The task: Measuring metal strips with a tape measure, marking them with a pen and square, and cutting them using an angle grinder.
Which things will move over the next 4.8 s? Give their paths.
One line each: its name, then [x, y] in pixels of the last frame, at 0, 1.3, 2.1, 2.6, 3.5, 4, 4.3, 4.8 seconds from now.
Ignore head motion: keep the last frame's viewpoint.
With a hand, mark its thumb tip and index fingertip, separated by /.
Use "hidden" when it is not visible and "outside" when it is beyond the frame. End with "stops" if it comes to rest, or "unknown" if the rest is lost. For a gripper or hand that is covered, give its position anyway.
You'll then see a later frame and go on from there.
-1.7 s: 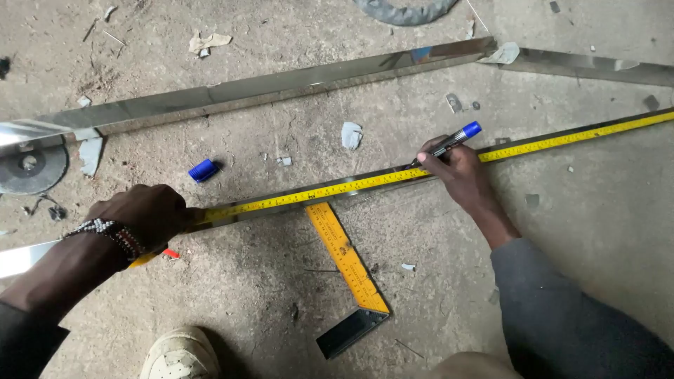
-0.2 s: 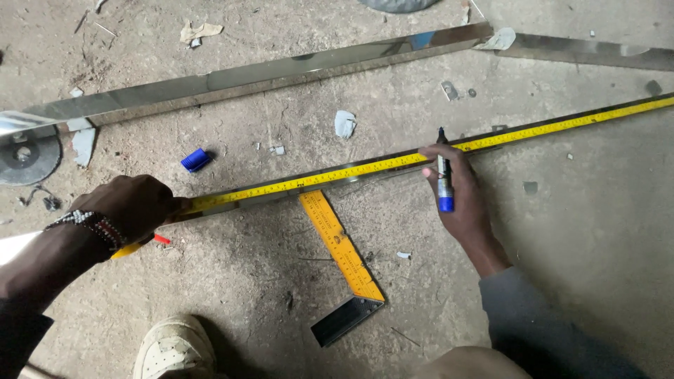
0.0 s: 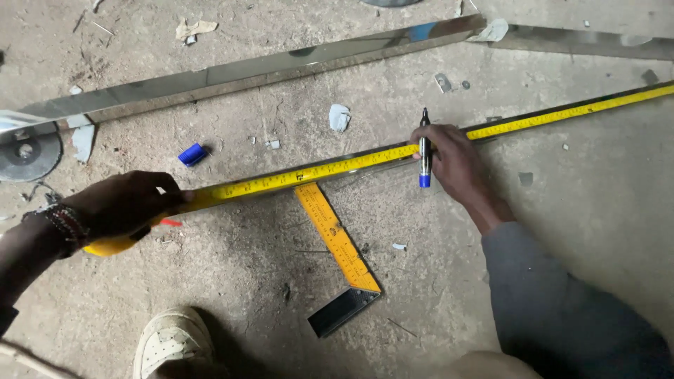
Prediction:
yellow tape measure: [112, 240] [303, 276] [298, 273] stops
blue and black marker pen: [424, 149] [484, 207] [456, 315] [422, 172] [428, 148] [445, 155] [426, 159] [432, 188]
yellow try square with black handle: [342, 249] [342, 249] [379, 283] [368, 132] [364, 128] [364, 129] [348, 136] [360, 152]
long shiny square metal tube: [318, 176] [318, 176] [318, 176] [318, 176] [318, 176] [318, 176] [336, 172] [349, 189]
left hand: [175, 209]/[181, 212] [361, 252]/[342, 209] [390, 331]/[381, 287] [353, 203]/[386, 163] [362, 195]/[382, 159] [361, 197]/[383, 159] [347, 211]/[368, 169] [360, 224]/[379, 190]
right hand: [418, 158]/[415, 144] [452, 159]/[477, 185] [420, 315]/[429, 284] [408, 159]/[425, 158] [410, 150]/[410, 142] [430, 154]/[423, 137] [413, 169]/[412, 143] [411, 188]/[419, 170]

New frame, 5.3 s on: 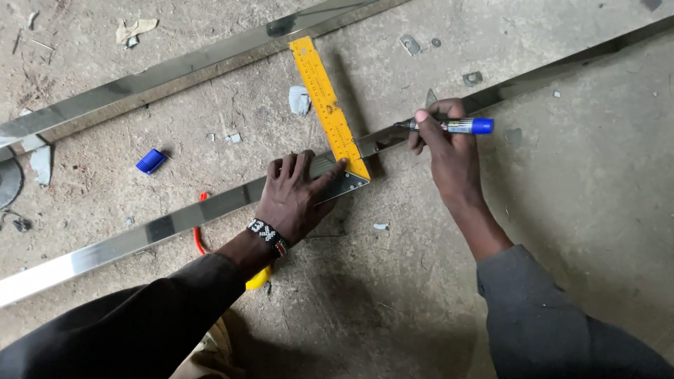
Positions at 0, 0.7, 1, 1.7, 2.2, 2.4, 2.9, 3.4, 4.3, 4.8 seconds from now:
blue and black marker pen: [448, 125] [393, 148] [417, 146] [376, 142] [388, 143] [377, 143] [350, 166] [372, 128] [366, 97] [370, 93]
yellow try square with black handle: [332, 118] [332, 118] [328, 121] [302, 140] [300, 135] [298, 133] [296, 134] [282, 148] [269, 137] [276, 111]
long shiny square metal tube: [321, 165] [321, 165] [321, 165] [298, 178] [296, 176] [296, 176] [296, 176] [312, 171] [295, 156] [272, 152]
left hand: [333, 197]/[345, 159] [333, 197]/[343, 157] [328, 199]/[340, 162] [286, 211]/[312, 179] [298, 221]/[313, 176] [295, 219]/[314, 174] [293, 218]/[315, 172] [273, 222]/[279, 187] [232, 196]/[255, 181] [279, 195]/[284, 148]
right hand: [420, 115]/[424, 116] [374, 155]/[372, 146] [397, 144]/[385, 130] [356, 166]/[361, 144] [370, 143]/[377, 132] [359, 146]/[366, 136] [342, 173]/[338, 160] [369, 167]/[358, 139] [345, 127]/[352, 121] [354, 116]/[350, 102]

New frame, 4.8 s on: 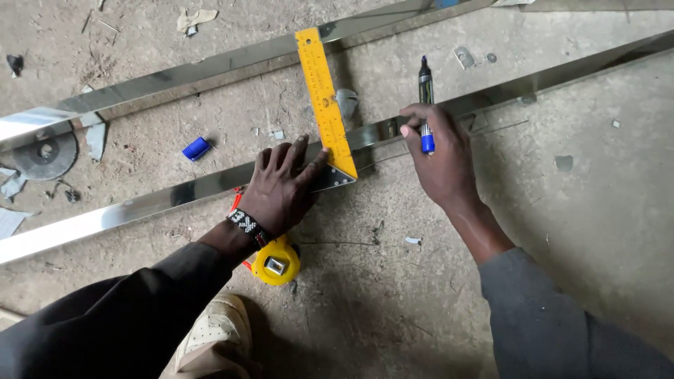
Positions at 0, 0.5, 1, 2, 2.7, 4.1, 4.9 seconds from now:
blue and black marker pen: [425, 104] [396, 123] [374, 137] [403, 167] [378, 131] [190, 130] [213, 126]
blue marker cap: [196, 148] [196, 148] [196, 148] [196, 148] [196, 148] [190, 136] [169, 152]
yellow try square with black handle: [327, 112] [325, 108] [324, 108] [283, 121] [297, 147] [73, 56] [73, 56]
long shiny square metal tube: [316, 152] [316, 152] [316, 152] [310, 168] [281, 178] outside outside
left hand: [314, 194]/[327, 149] [317, 188]/[334, 146] [314, 188]/[333, 147] [259, 199]/[267, 171] [253, 208]/[254, 180] [156, 141]/[157, 144] outside
right hand: [406, 125]/[403, 111] [389, 123]/[393, 114] [369, 142]/[370, 131] [382, 160]/[403, 150] [355, 151]/[371, 148] [211, 115]/[216, 141] [222, 109]/[206, 100]

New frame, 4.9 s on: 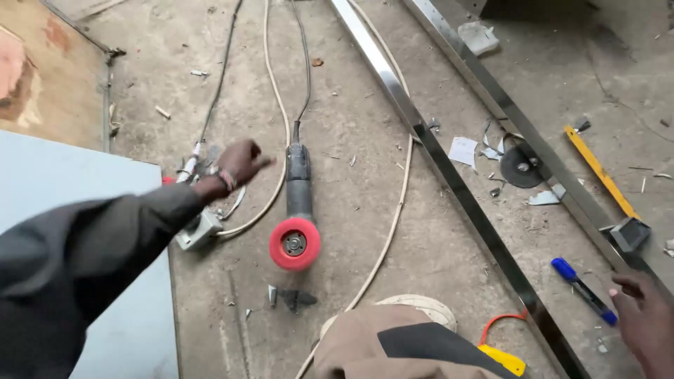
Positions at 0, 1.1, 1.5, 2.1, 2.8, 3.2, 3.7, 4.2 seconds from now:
dark grey angle grinder: [299, 198] outside hidden hidden [509, 337] [493, 354] [484, 357] [465, 326]
red polishing disc: [295, 244] outside hidden hidden outside outside [666, 356] [666, 323]
round metal lock nut: [294, 244] hidden hidden hidden outside [644, 350] [639, 329] [634, 306]
left hand: [278, 166]/[263, 162] outside [436, 46]/[413, 92] [105, 130]/[92, 136] [635, 333]/[627, 321] [609, 352]/[604, 359] [619, 336]/[615, 348] [605, 309]/[604, 331]
right hand: [618, 301]/[620, 285] outside unknown

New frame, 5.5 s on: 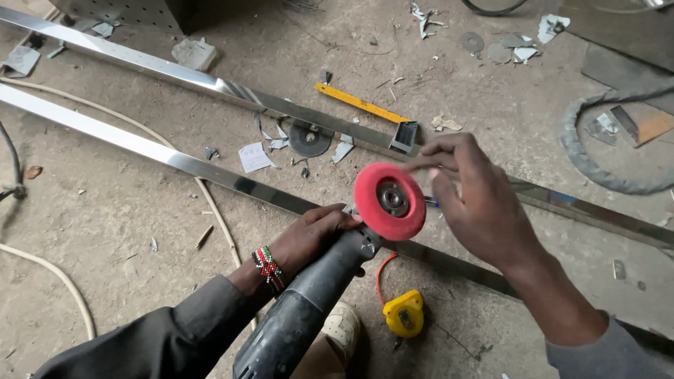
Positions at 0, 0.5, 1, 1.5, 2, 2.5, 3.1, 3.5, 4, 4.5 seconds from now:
dark grey angle grinder: [316, 290] [282, 270] [240, 252] [244, 252] [260, 263] [254, 266] [273, 276] [297, 284] [308, 287] [308, 290]
red polishing disc: [390, 200] [398, 163] [376, 162] stops
thin black cutting disc: [311, 137] [311, 137] [318, 135] [308, 136] [302, 157] [290, 160] [319, 176] [353, 184] [369, 189] [373, 192]
round metal lock nut: [392, 197] [373, 200] [354, 204] [354, 204] [354, 204] [354, 204] [339, 157] [343, 178] [367, 183] [372, 188]
left hand: [354, 219]/[362, 222] [327, 204]/[335, 220] [258, 176]/[276, 188] [266, 181]/[276, 195] [288, 186]/[305, 186] [272, 188]/[298, 178] [283, 197]/[298, 187] [319, 206]/[332, 190] [334, 209]/[342, 197] [333, 211]/[342, 197]
right hand: [430, 186]/[420, 152] [414, 133]/[401, 148] [327, 152]/[326, 140] [309, 168]/[315, 145] [328, 191]/[312, 171] [372, 195]/[367, 185] [346, 173]/[356, 163] [361, 198]/[351, 183] [387, 190]/[372, 176] [387, 197]/[377, 185]

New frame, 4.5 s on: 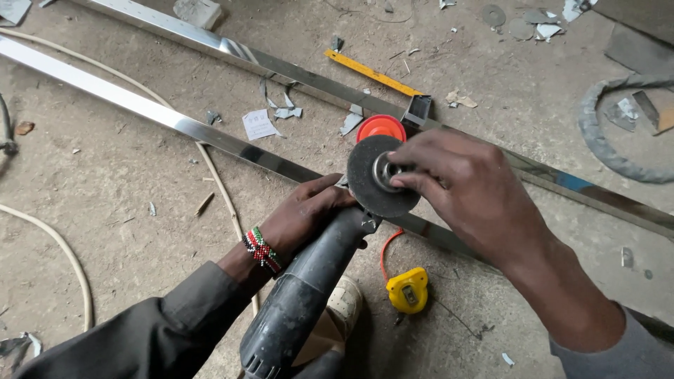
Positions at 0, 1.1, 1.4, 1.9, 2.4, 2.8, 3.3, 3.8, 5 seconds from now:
dark grey angle grinder: [311, 276] [328, 275] [355, 278] outside outside outside [636, 332] outside outside
thin black cutting disc: [383, 175] [404, 171] [451, 164] outside hidden outside outside [618, 284] [591, 298]
round metal lock nut: [390, 171] [431, 164] [443, 162] [644, 210] outside outside [649, 217] [588, 284] [565, 305]
left hand: [341, 194]/[349, 179] [369, 189]/[380, 197] [393, 179]/[411, 181] outside outside/[596, 368] outside outside/[548, 371] [437, 245]/[444, 218] [446, 249]/[452, 242]
right hand: [404, 181]/[394, 167] [374, 194]/[362, 151] [407, 160]/[405, 125] outside outside outside [641, 301]/[638, 276] [642, 361]/[624, 340] [614, 362]/[616, 337]

